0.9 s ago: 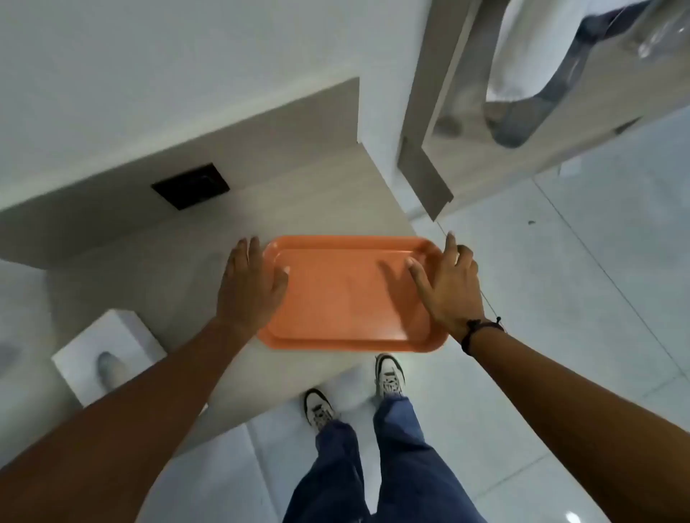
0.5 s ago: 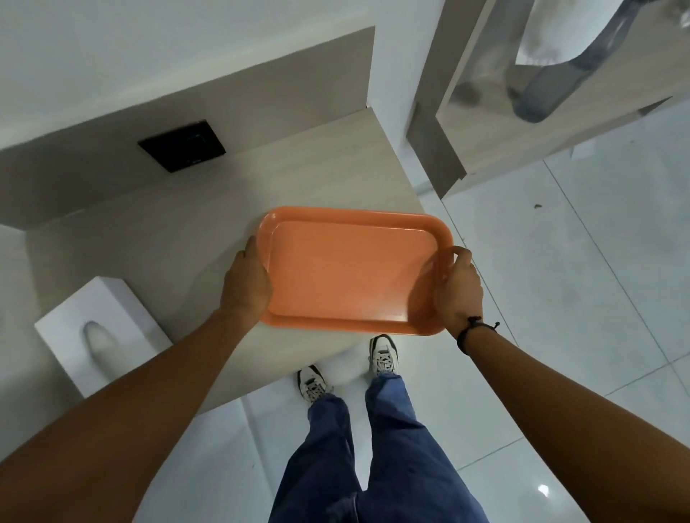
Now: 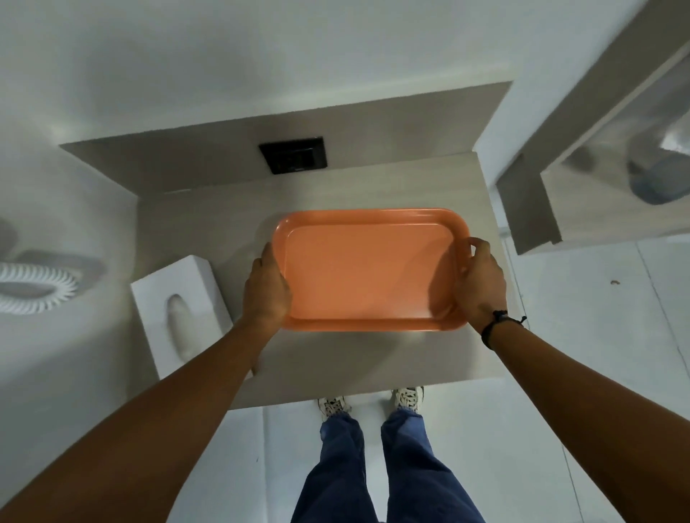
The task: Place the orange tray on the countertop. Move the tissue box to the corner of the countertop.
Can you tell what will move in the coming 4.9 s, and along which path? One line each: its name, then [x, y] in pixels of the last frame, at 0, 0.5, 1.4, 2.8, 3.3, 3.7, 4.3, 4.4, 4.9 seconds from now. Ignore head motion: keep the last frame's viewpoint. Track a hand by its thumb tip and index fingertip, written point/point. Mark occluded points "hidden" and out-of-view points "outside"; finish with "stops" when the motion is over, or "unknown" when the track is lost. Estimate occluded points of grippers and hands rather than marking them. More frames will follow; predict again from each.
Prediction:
orange tray: [371, 270] [345, 252] [344, 250] [334, 220] stops
white tissue box: [187, 326] [187, 326] [187, 326] [183, 329] [184, 329] [172, 308] [157, 264] [152, 265] [155, 259]
left hand: [281, 274]/[269, 242] [257, 271]/[243, 236] [317, 344]/[283, 304] [245, 309]/[184, 287] [230, 334]/[160, 323] [216, 318]/[151, 298] [195, 280]/[140, 247] [191, 278]/[136, 251] [190, 322]/[150, 309]
right hand: [468, 258]/[470, 243] [433, 234]/[436, 217] [406, 327]/[414, 291] [301, 321]/[299, 281] [251, 337]/[250, 292] [252, 336]/[251, 291] [250, 336]/[249, 291] [242, 334]/[246, 288] [174, 276]/[190, 269]

